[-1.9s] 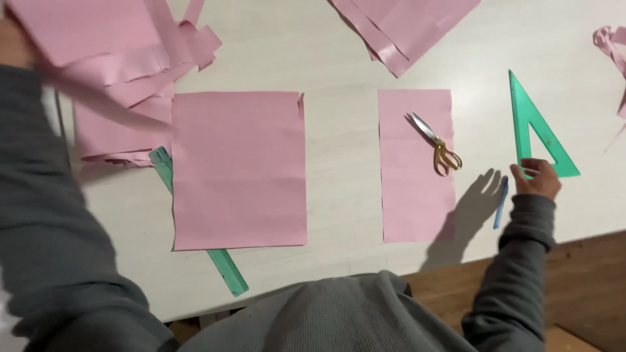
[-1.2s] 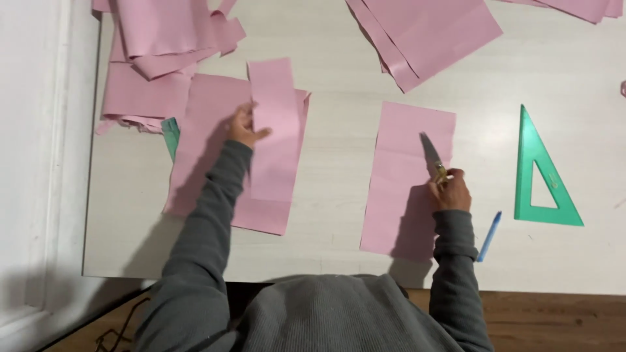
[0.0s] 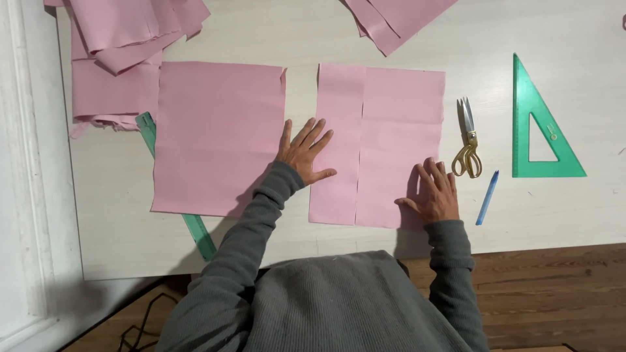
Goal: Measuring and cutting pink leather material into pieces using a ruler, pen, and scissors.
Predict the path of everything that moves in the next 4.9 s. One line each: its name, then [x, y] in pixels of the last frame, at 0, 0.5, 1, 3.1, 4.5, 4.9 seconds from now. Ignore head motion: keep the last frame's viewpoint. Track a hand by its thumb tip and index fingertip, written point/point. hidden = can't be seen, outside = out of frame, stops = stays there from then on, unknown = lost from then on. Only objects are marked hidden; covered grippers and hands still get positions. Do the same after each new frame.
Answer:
narrow pink leather strip: [337, 144] [328, 140] [325, 150] hidden [128, 57] [128, 57]
rectangular pink leather piece: [399, 148] [385, 140] stops
frayed-edge pink leather piece: hidden hidden hidden [8, 35] [302, 115] [304, 114]
left hand: [335, 174]/[330, 131] [326, 162]/[315, 128] [318, 152]/[306, 125] unknown
right hand: [397, 203]/[420, 164] [404, 190]/[425, 161] [352, 165]/[363, 135] [259, 115]/[261, 112] [378, 209]/[397, 171] [386, 205]/[407, 169]

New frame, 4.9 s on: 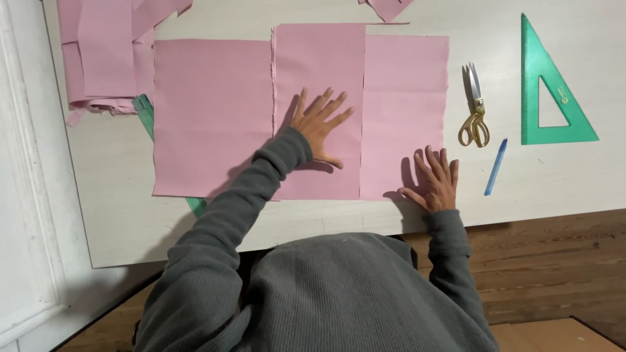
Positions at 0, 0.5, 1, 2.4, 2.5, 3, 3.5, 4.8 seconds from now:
green straight ruler: [145, 114] [145, 114] [145, 114] [145, 114] [137, 135] [162, 192] [141, 191] [370, 179]
frayed-edge pink leather piece: [318, 111] [319, 114] [334, 125] stops
left hand: [342, 170]/[353, 108] [350, 185]/[359, 133] [243, 145]/[220, 115] [253, 191]/[236, 185] [241, 201]/[221, 205] [203, 236]/[174, 231] [188, 243]/[182, 234] [339, 221]/[337, 202]
right hand: [397, 193]/[418, 154] [397, 196]/[417, 157] [467, 175]/[474, 169] [380, 200]/[377, 177] [388, 196]/[387, 175] [414, 173]/[419, 161] [400, 182]/[402, 174] [440, 184]/[441, 166]

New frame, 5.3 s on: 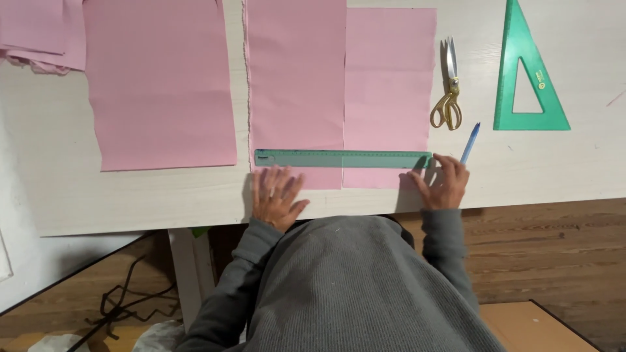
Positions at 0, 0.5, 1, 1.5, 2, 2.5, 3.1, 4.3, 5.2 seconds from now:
green straight ruler: [342, 159] [346, 160] [347, 158] [346, 159] [348, 158] [347, 159] [375, 106] [365, 103] [365, 102]
left hand: [308, 203]/[303, 177] [290, 186]/[279, 165] [291, 187]/[279, 166] [292, 186]/[280, 165] [292, 185]/[281, 164] [293, 186]/[282, 163] [319, 157]/[304, 122] [362, 131]/[369, 74] [364, 126]/[370, 68]
right hand: [410, 174]/[436, 156] [409, 177]/[429, 164] [410, 180]/[430, 166] [410, 180]/[429, 167] [410, 179]/[430, 166] [423, 171]/[430, 151] [413, 182]/[407, 180] [411, 186]/[415, 178] [373, 185]/[388, 176]

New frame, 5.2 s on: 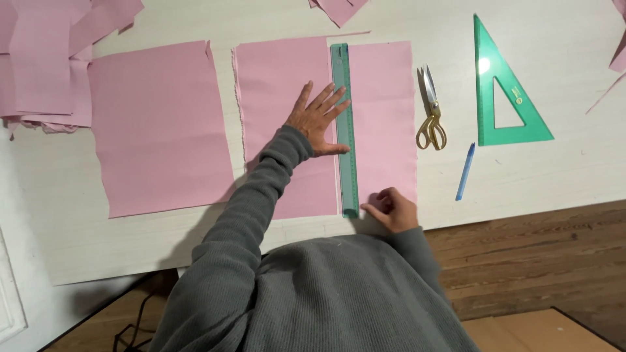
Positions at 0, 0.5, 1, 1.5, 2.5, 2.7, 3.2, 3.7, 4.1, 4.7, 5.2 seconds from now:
green straight ruler: [345, 130] [357, 124] [367, 107] [416, 80] [408, 86] [408, 88] [414, 96] [407, 100] [406, 95] [409, 85] [407, 88]
frayed-edge pink leather piece: [288, 127] [288, 127] [288, 127] [285, 129] [277, 152] [250, 213] [303, 148] [292, 138] [296, 134] stops
left hand: [348, 152]/[346, 100] [325, 158]/[311, 127] [321, 216]/[313, 172] [313, 189]/[306, 170] [281, 202]/[280, 193] [237, 177]/[252, 164] [293, 75]/[301, 64] [335, 200]/[321, 149] [321, 203]/[317, 149] stops
right hand: [364, 206]/[378, 196] [365, 198]/[385, 179] [393, 174]/[397, 167] [415, 165]/[411, 160] [413, 164]/[410, 162] [411, 166]/[408, 164] [419, 174]/[411, 170] [416, 173]/[409, 170] [416, 170]/[410, 169] [419, 163]/[412, 161] [419, 164]/[412, 163]

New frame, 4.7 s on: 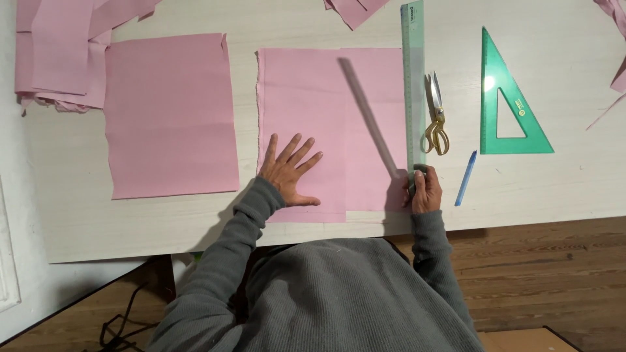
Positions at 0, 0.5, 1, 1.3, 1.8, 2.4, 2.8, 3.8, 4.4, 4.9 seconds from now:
green straight ruler: [416, 93] [414, 96] [414, 100] [414, 100] [412, 91] [413, 93] [419, 104] [344, 206] stops
left hand: [318, 205]/[320, 153] [318, 207]/[320, 155] [319, 207]/[320, 155] [320, 206]/[321, 153] [319, 203]/[320, 150] [319, 202]/[320, 151] [318, 205]/[316, 151] [280, 209]/[259, 196] stops
right hand: [420, 171]/[413, 169] [420, 172]/[413, 171] [419, 173]/[412, 171] [420, 173]/[413, 171] [420, 168]/[413, 166] [419, 169]/[412, 167] [430, 178]/[416, 171] [409, 209]/[426, 191] [413, 208]/[442, 192] [419, 208]/[436, 192]

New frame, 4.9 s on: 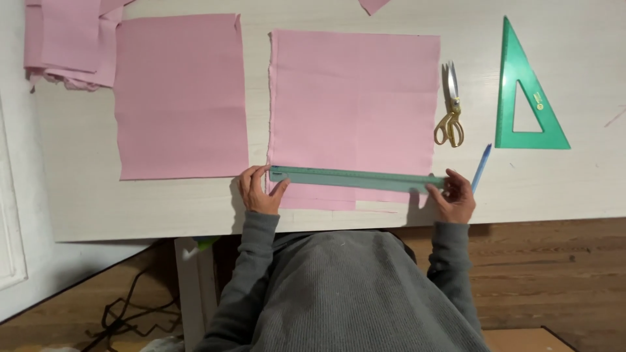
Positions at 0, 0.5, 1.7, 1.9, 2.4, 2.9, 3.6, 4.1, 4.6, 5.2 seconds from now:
green straight ruler: [359, 179] [517, 95] [516, 139] [516, 139] hidden hidden hidden hidden hidden hidden
narrow pink leather strip: [70, 32] [70, 32] [70, 32] [70, 32] [70, 32] [70, 32] [70, 32] outside [140, 29] hidden
rectangular pink leather piece: [396, 118] [396, 118] [379, 112] [363, 157] [241, 109] [260, 96] [246, 84] [337, 113] [340, 123] [329, 127]
frayed-edge pink leather piece: [314, 119] [314, 119] [337, 112] [323, 146] [199, 122] [220, 110] [201, 87] [290, 108] [297, 108] [278, 124]
large pink leather sheet: [182, 97] [182, 97] [182, 97] [182, 97] [173, 126] [210, 15] [199, 94] [277, 119] [285, 113] [305, 26]
pile of pink leather scraps: [72, 42] [72, 42] [72, 42] [72, 42] [72, 42] [72, 42] [72, 42] outside [153, 42] [189, 96]
left hand: [288, 182]/[268, 168] [315, 211]/[298, 175] [336, 178]/[340, 169] [315, 191]/[319, 186] [126, 143]/[98, 137] [199, 125]/[168, 111] [55, 36]/[23, 13] outside [124, 58]/[87, 37] [162, 118]/[160, 105]
right hand: [428, 187]/[447, 171] [511, 192]/[510, 181] [376, 186]/[378, 168] [372, 185]/[370, 161] [259, 99]/[263, 76] [275, 99]/[289, 77] [276, 60]/[274, 37] [350, 121]/[356, 101] [357, 126]/[366, 108] [341, 126]/[349, 105]

